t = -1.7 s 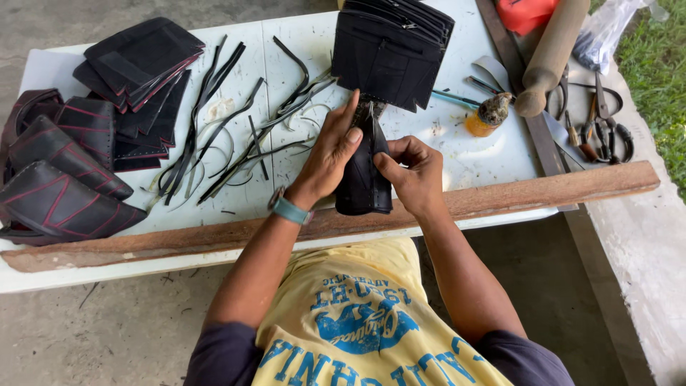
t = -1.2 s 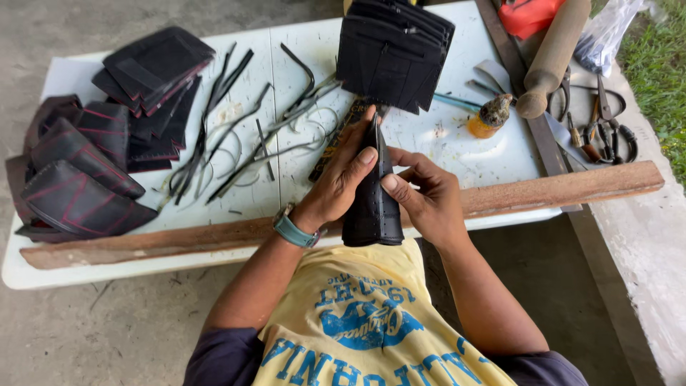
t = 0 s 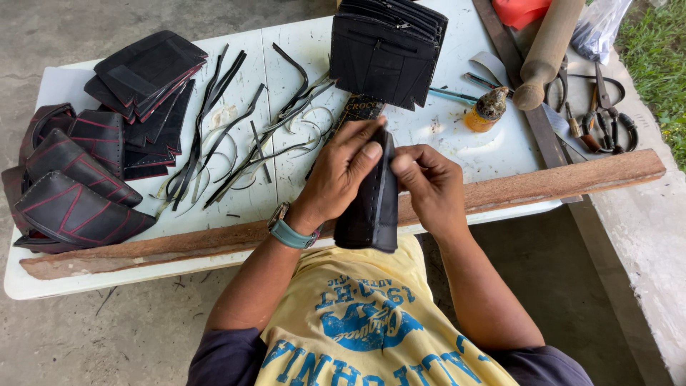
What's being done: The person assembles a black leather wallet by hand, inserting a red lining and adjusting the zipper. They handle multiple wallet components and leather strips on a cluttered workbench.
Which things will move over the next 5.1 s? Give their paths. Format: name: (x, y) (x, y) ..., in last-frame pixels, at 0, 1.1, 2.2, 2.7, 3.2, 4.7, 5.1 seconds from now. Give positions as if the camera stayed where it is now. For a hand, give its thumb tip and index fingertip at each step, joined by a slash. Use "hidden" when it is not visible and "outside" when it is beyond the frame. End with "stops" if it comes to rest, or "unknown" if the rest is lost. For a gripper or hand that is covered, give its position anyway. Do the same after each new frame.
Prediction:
black leather wallet with red lining: (370, 195) (395, 176) (365, 220) (368, 214) (369, 197) (331, 151) (380, 163)
left hand: (376, 147)/(383, 119) (330, 181)/(365, 184) (358, 191)/(367, 184) (380, 190)/(379, 193) (371, 188)/(349, 179) (303, 142)/(311, 129) (363, 181)/(372, 172)
right hand: (400, 159)/(393, 160) (442, 169)/(453, 170) (400, 225)/(385, 184) (398, 225)/(387, 194) (384, 192)/(406, 195) (494, 117)/(495, 108) (408, 175)/(440, 125)

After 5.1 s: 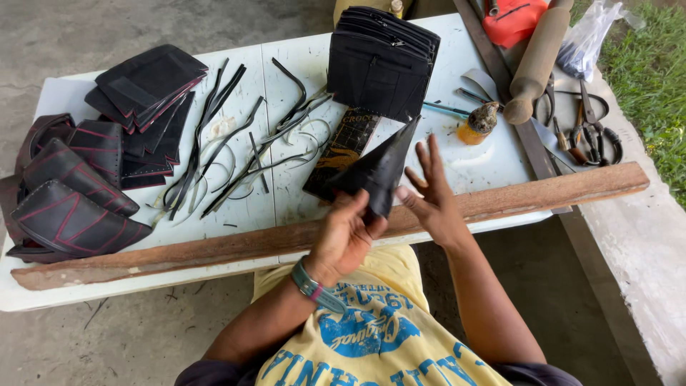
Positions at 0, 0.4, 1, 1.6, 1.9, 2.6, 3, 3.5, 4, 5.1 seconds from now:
black leather wallet with red lining: (377, 175) (376, 179) (363, 177) (368, 171) (362, 174) (363, 177) (362, 182) (348, 186) (350, 189) (364, 193)
left hand: (361, 192)/(370, 183) (384, 229)/(387, 222) (367, 198)/(351, 150) (371, 192)/(354, 148) (371, 187)/(349, 138) (373, 180)/(359, 148) (363, 182)/(353, 152) (362, 186)/(352, 124) (356, 160)/(351, 129) (363, 169)/(365, 135)
right hand: (405, 186)/(435, 138) (377, 182)/(395, 140) (380, 184)/(368, 149) (370, 175)/(365, 156) (377, 170)/(367, 154) (368, 167)/(365, 166) (363, 168)/(370, 170) (366, 171)/(365, 154) (365, 166)/(364, 156) (371, 151)/(376, 158)

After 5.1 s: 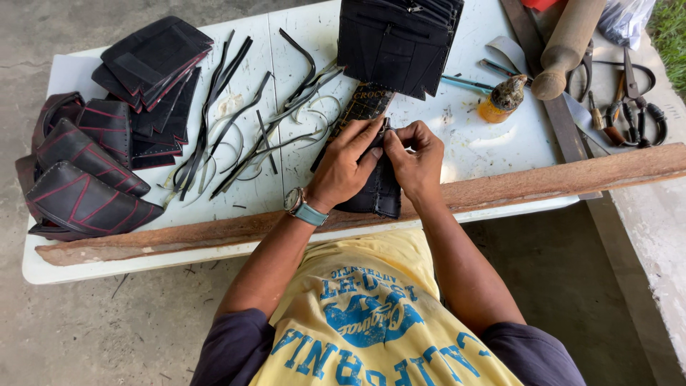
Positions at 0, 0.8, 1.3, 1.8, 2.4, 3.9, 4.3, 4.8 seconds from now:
black leather wallet with red lining: (377, 178) (360, 190) (362, 197) (346, 185) (338, 200) (401, 172) (401, 163) (404, 160)
left hand: (377, 152)/(380, 116) (363, 159)/(368, 151) (364, 168)/(357, 164) (355, 203)/(340, 194) (339, 277)/(324, 274) (401, 193)/(381, 104) (402, 171)/(379, 101) (396, 165)/(377, 107)
right hand: (387, 133)/(391, 140) (373, 163)/(391, 124) (365, 156)/(365, 152) (409, 132)/(403, 129) (366, 184)/(386, 151) (403, 180)/(414, 122) (408, 161)/(413, 118) (419, 149)/(410, 125)

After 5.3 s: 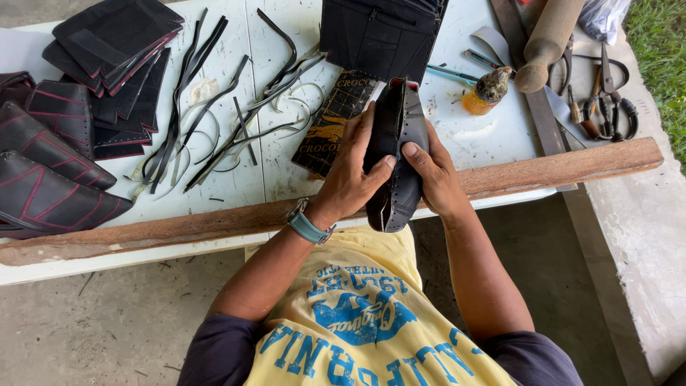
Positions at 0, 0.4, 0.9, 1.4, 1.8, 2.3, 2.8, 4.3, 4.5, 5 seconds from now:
black leather wallet with red lining: (396, 154) (397, 154) (397, 154) (388, 155) (369, 176) (365, 185) (374, 205) (386, 180) (385, 181) (390, 182)
left hand: (393, 160)/(370, 100) (398, 152)/(382, 86) (397, 153)/(385, 90) (396, 137)/(397, 86) (365, 145)/(359, 107) (365, 131)/(370, 129) (372, 148)/(371, 153) (384, 148)/(381, 108) (381, 149)/(373, 106) (394, 157)/(380, 109)
right hand: (408, 144)/(406, 114) (412, 143)/(410, 117) (406, 143)/(410, 116) (403, 146)/(400, 114) (377, 164)/(379, 126) (376, 174)/(387, 118) (384, 181)/(390, 147) (410, 143)/(413, 117) (405, 154)/(431, 108) (406, 158)/(400, 149)

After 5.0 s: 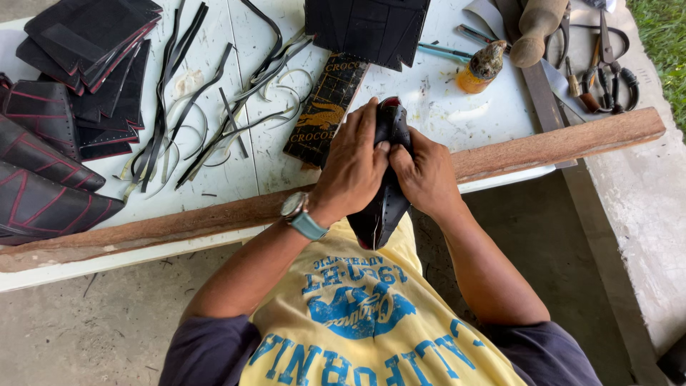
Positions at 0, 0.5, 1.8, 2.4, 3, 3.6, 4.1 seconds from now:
black leather wallet with red lining: (384, 174) (371, 177) (317, 111) (356, 132) (325, 148) (327, 155) (330, 160)
left hand: (386, 147)/(369, 99) (378, 131)/(371, 119) (317, 128)/(291, 87) (366, 148)/(327, 77) (324, 117)/(311, 75) (325, 115)/(328, 87) (334, 111)/(336, 94)
right hand: (398, 148)/(393, 139) (442, 138)/(451, 132) (460, 178)/(474, 130) (382, 121)/(408, 67) (352, 111)/(338, 88) (354, 111)/(348, 93) (349, 109)/(352, 100)

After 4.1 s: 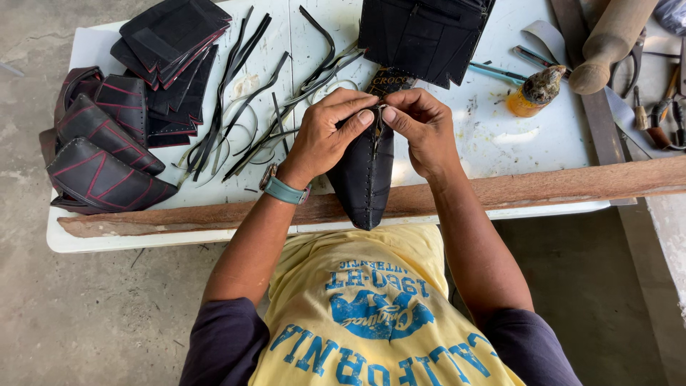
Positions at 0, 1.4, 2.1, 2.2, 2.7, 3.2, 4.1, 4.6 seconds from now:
black leather wallet with red lining: (363, 163) (364, 167) (366, 168) (365, 167) (370, 166) (366, 168) (366, 177) (353, 153)
left hand: (372, 115)/(376, 98) (376, 132)/(376, 101) (375, 131)/(376, 105) (371, 142)/(372, 99) (371, 146)/(361, 94) (371, 141)/(366, 97) (373, 144)/(373, 115) (361, 123)/(348, 98)
right hand: (388, 114)/(392, 105) (387, 130)/(392, 118) (383, 128)/(396, 119) (386, 137)/(388, 118) (384, 147)/(398, 127) (381, 144)/(394, 121) (430, 129)/(429, 117) (510, 174)/(503, 200)

